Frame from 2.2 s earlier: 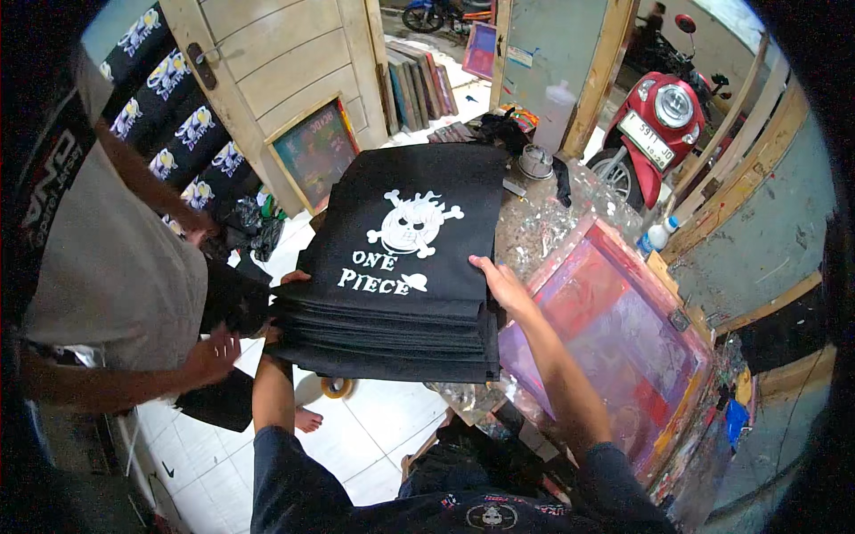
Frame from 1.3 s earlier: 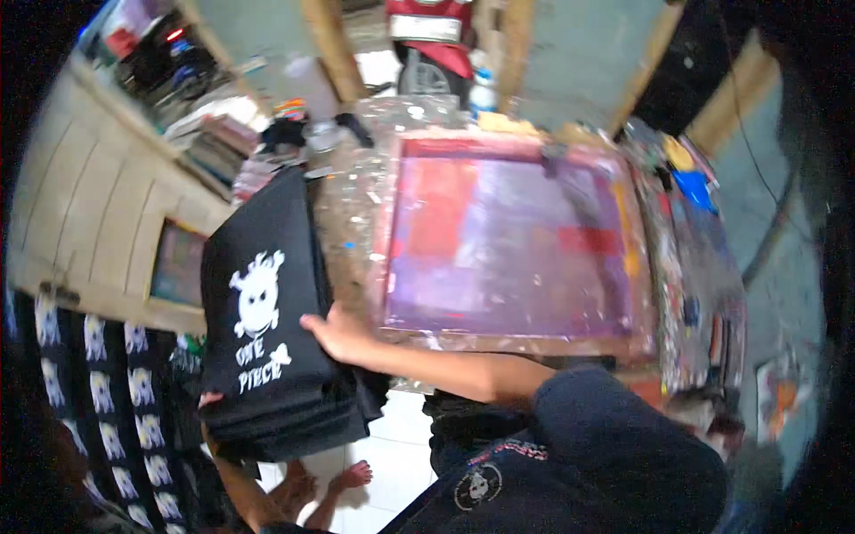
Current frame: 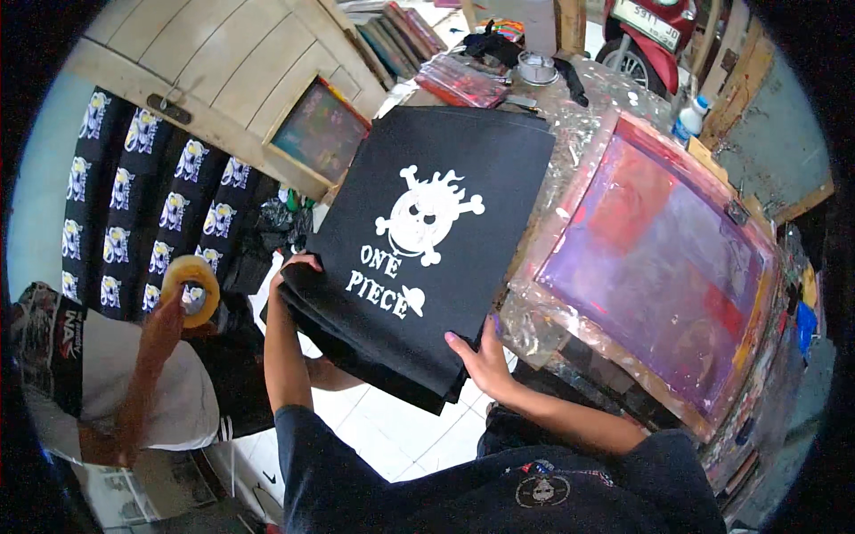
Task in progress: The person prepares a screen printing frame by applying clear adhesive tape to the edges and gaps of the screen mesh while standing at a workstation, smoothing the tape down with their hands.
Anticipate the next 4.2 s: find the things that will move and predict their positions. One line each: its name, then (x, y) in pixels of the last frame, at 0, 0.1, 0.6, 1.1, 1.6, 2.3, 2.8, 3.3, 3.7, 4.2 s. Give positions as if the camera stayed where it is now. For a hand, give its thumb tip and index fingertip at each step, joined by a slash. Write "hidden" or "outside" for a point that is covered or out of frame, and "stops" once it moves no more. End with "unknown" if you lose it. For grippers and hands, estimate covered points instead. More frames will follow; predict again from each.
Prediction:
stack of black printed fabric bags: (417, 247) (425, 247) (436, 277) (492, 249) (456, 189) (482, 183) (473, 173) stops
roll of clear yellowish tape: (191, 291) (191, 291) (191, 291) (191, 291) (191, 291) (191, 291) (327, 223) (521, 299) (634, 346) (645, 355)
left hand: (308, 272)/(319, 271) (318, 267)/(329, 263) (345, 326)/(343, 308) (481, 368)/(499, 348) (553, 215)/(580, 205) (619, 189)/(640, 195) (383, 236)/(337, 220) (558, 354)/(535, 330) (623, 395)/(627, 346) (625, 419)/(637, 348)
right hand: (450, 333)/(475, 310) (452, 337)/(480, 310) (486, 348)/(505, 299) (534, 157)/(528, 145) (423, 77)/(433, 69) (441, 97)/(443, 86) (379, 182)/(367, 173) (546, 346)/(543, 238) (647, 386)/(671, 346) (651, 396)/(667, 369)

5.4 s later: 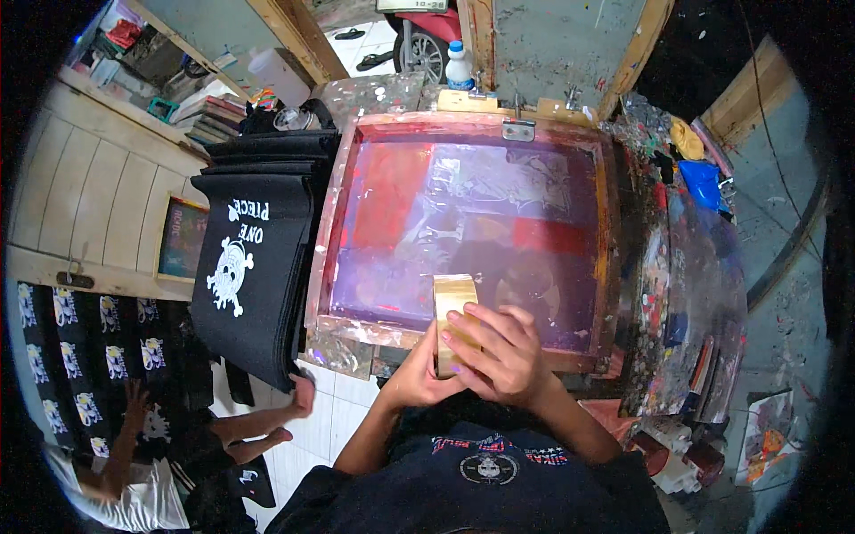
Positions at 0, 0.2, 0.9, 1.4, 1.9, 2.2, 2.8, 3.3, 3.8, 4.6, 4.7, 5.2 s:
roll of clear yellowish tape: (456, 318) (460, 332) (451, 348) (459, 350) (456, 349) (458, 340) (475, 331) (472, 338) (480, 327) (449, 353) (448, 340) (445, 326)
left hand: (468, 378)/(454, 312) (469, 395)/(464, 337) (450, 405)/(453, 350) (466, 401)/(462, 340) (468, 414)/(469, 344) (465, 421)/(474, 355) (387, 333)/(470, 319) (390, 293)/(472, 301) (416, 331)/(472, 324) (384, 329)/(426, 325) (403, 340)/(406, 311) (472, 373)/(456, 348)
right hand: (457, 365)/(450, 331) (457, 354)/(465, 295) (426, 404)/(434, 357) (435, 378)/(448, 321) (437, 375)/(454, 313) (444, 358)/(456, 308) (451, 365)/(454, 324) (444, 391)/(450, 352) (451, 386)/(456, 355) (453, 376)/(445, 354) (450, 364)/(448, 342) (446, 350)/(454, 334)

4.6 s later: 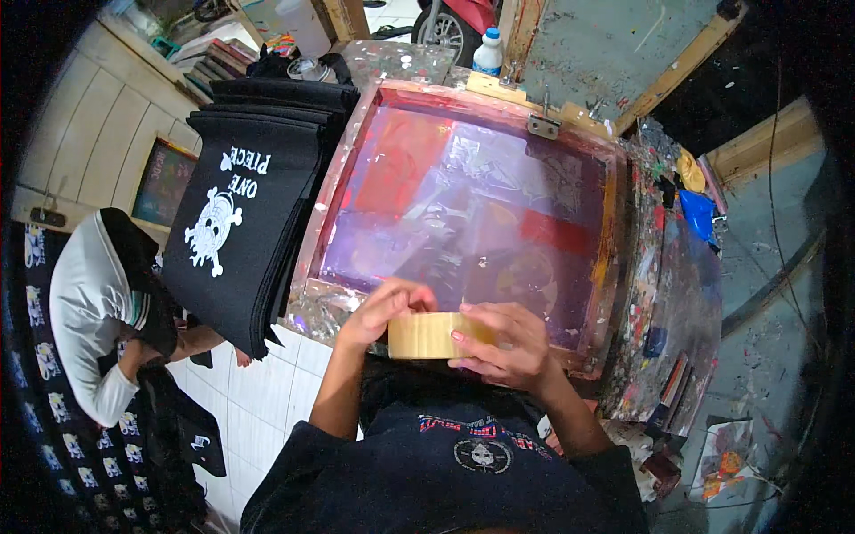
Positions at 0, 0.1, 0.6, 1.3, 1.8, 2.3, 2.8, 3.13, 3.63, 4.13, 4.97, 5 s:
roll of clear yellowish tape: (438, 335) (439, 320) (444, 306) (439, 309) (443, 322) (439, 325) (446, 331) (449, 325) (419, 298) (304, 297) (277, 308) (275, 310)
left hand: (386, 302)/(423, 303) (409, 315)/(410, 286) (465, 358)/(455, 330) (459, 359)/(459, 332) (454, 374)/(456, 351) (441, 375)/(444, 352) (449, 384)/(461, 353) (453, 379)/(461, 350) (427, 348)/(423, 312) (327, 283)/(305, 269) (312, 459)/(327, 454) (310, 464)/(320, 461)
right hand: (456, 359)/(456, 335) (454, 346)/(460, 323) (454, 331)/(467, 315) (446, 339)/(456, 322) (451, 361)/(452, 323) (442, 360)/(446, 331) (470, 351)/(473, 339) (490, 353)/(494, 336) (453, 280)/(454, 261) (576, 127)/(576, 129) (719, 436)/(721, 440) (719, 433)/(721, 436)

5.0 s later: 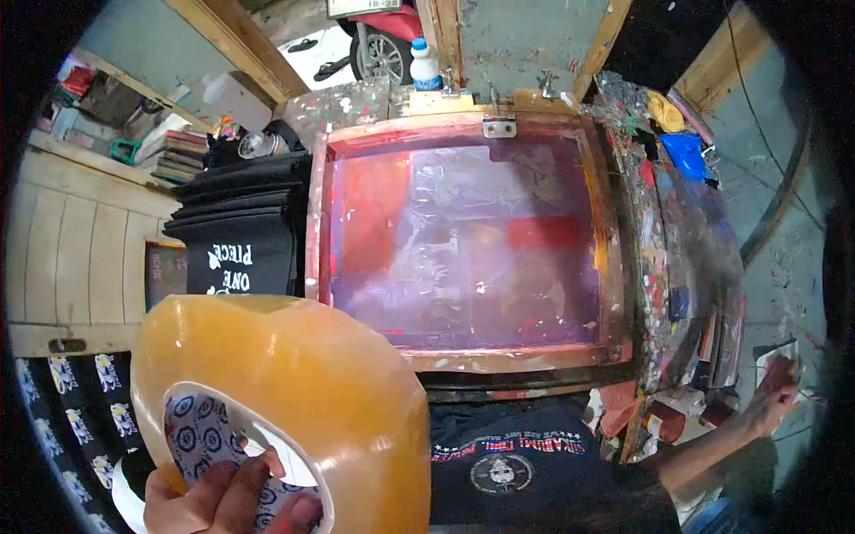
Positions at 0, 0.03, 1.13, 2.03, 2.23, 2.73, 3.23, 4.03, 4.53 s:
roll of clear yellowish tape: (281, 434) (279, 436) (417, 172) stops
strip of clear tape: hidden hidden (686, 352) (642, 304) (606, 268) (595, 258) (589, 256) (585, 247) (585, 247)
left hand: outside outside (449, 191)/(441, 159) (539, 218)/(556, 208) (557, 175)/(581, 155) (557, 159)/(586, 133) (552, 147)/(568, 137) (577, 151)/(589, 129) (580, 154)/(591, 130)
right hand: (765, 377)/(768, 379) (764, 373)/(767, 376) (744, 349)/(744, 324) (697, 370)/(702, 365) (633, 376)/(642, 368) (588, 361)/(604, 357) (594, 351)/(602, 353) (582, 342)/(616, 339) (580, 343)/(615, 336)

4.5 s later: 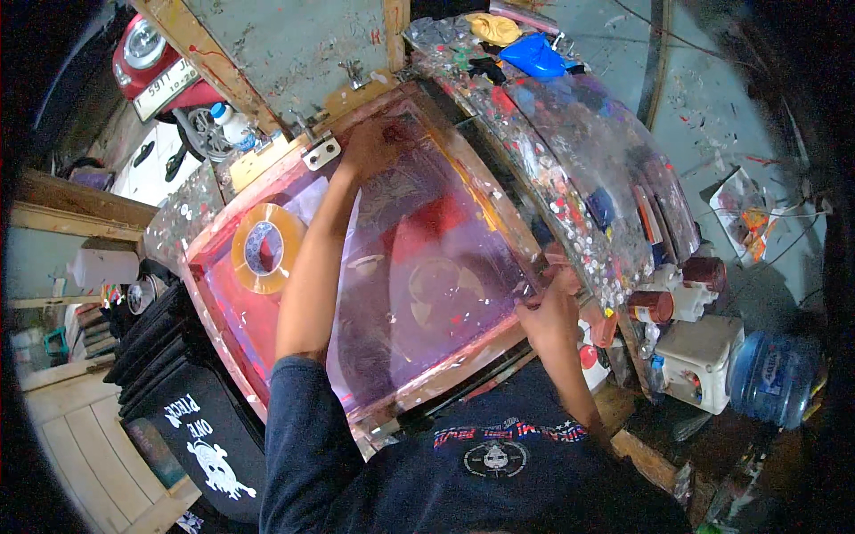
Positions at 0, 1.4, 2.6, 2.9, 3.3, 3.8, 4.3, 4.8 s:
roll of clear yellowish tape: (270, 248) (270, 248) (263, 277) (284, 385) (284, 514) outside (242, 470) (244, 255)
strip of clear tape: hidden hidden hidden (300, 301) (362, 279) (400, 284) (477, 293) (633, 309)
left hand: (415, 125)/(414, 94) (421, 145)/(418, 117) (302, 293)/(270, 273) (310, 383)/(291, 373) (306, 500)/(276, 475) outside (308, 491)/(301, 504) (290, 240)/(265, 218)
right hand: (521, 302)/(551, 275) (509, 298)/(519, 276) (317, 247)/(305, 236) (292, 266)/(293, 266) (412, 92)/(430, 96) (756, 190)/(746, 183) (670, 211)/(663, 201) (707, 247)/(672, 218)

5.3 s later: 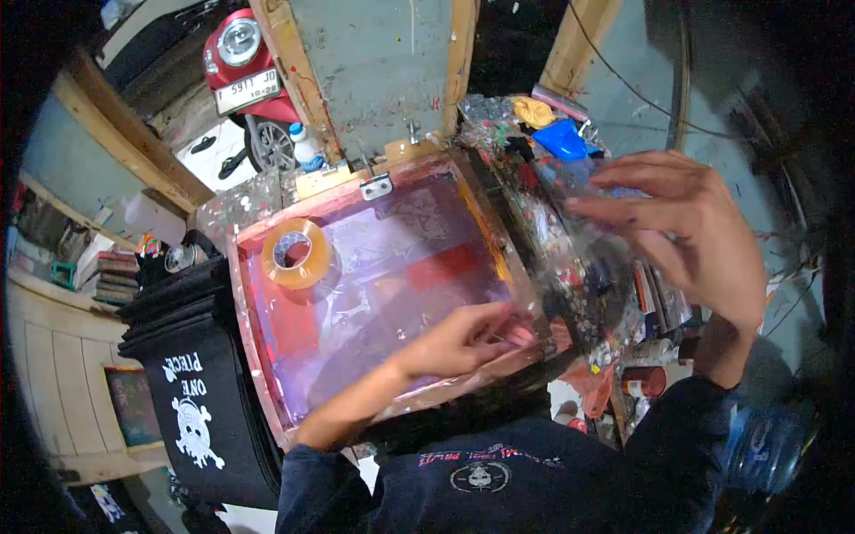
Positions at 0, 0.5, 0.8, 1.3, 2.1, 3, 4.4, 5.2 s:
strip of clear tape: (550, 267) (530, 265) (515, 267) (498, 261) (494, 264) (491, 261) (491, 250) hidden
left hand: (509, 350)/(526, 313) (425, 229)/(439, 220) (430, 197)/(442, 187) (438, 191)/(447, 185) (461, 190)/(453, 182) (455, 192)/(455, 175) (490, 254)/(479, 218) (357, 271)/(336, 255)
right hand: (623, 231)/(589, 200) (623, 319)/(619, 306) (576, 343)/(576, 329) (537, 349)/(543, 343) (527, 347)/(536, 345) (527, 342)/(556, 322) (508, 343)/(516, 335) (365, 246)/(354, 215)

